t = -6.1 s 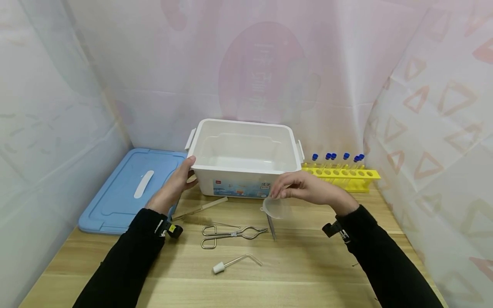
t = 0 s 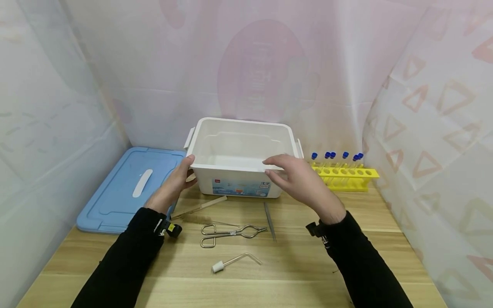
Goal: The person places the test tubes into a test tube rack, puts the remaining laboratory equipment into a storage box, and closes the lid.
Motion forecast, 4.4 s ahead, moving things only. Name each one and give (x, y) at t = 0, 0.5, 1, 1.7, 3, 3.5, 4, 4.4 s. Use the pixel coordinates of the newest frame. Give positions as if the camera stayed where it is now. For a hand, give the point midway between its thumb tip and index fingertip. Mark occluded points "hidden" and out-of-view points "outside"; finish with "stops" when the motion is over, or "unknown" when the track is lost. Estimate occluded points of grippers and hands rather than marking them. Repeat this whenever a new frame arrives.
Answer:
metal tweezers: (270, 220) (270, 220) (270, 220) (270, 223) (269, 217) (261, 202) (257, 184) (250, 170)
right hand: (258, 169) (259, 186) (255, 202) (258, 213) (264, 217) (258, 203) (249, 188) (246, 173)

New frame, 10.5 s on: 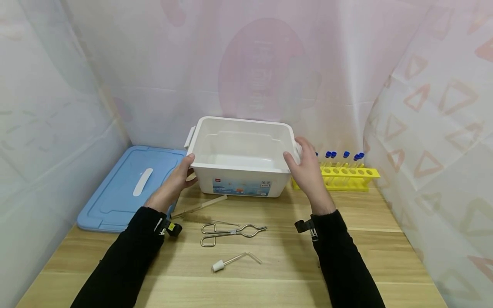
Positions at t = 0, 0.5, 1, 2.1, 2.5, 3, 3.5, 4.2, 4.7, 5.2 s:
bent glass tube with white stopper: (233, 258) (233, 258) (233, 258) (233, 258) (233, 258) (233, 258) (237, 257) (244, 230) (239, 188) (235, 146)
left hand: (190, 153) (190, 153) (189, 154) (216, 170) (238, 208) (236, 240) (229, 255) (230, 235) (230, 191) (226, 152)
right hand: (284, 145) (290, 149) stops

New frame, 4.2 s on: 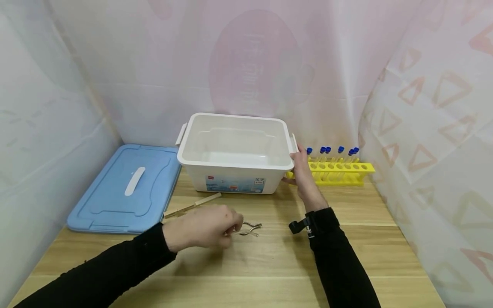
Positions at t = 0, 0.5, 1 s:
bent glass tube with white stopper: (238, 228) (233, 185) (228, 144)
left hand: (223, 234) (223, 189) (218, 149)

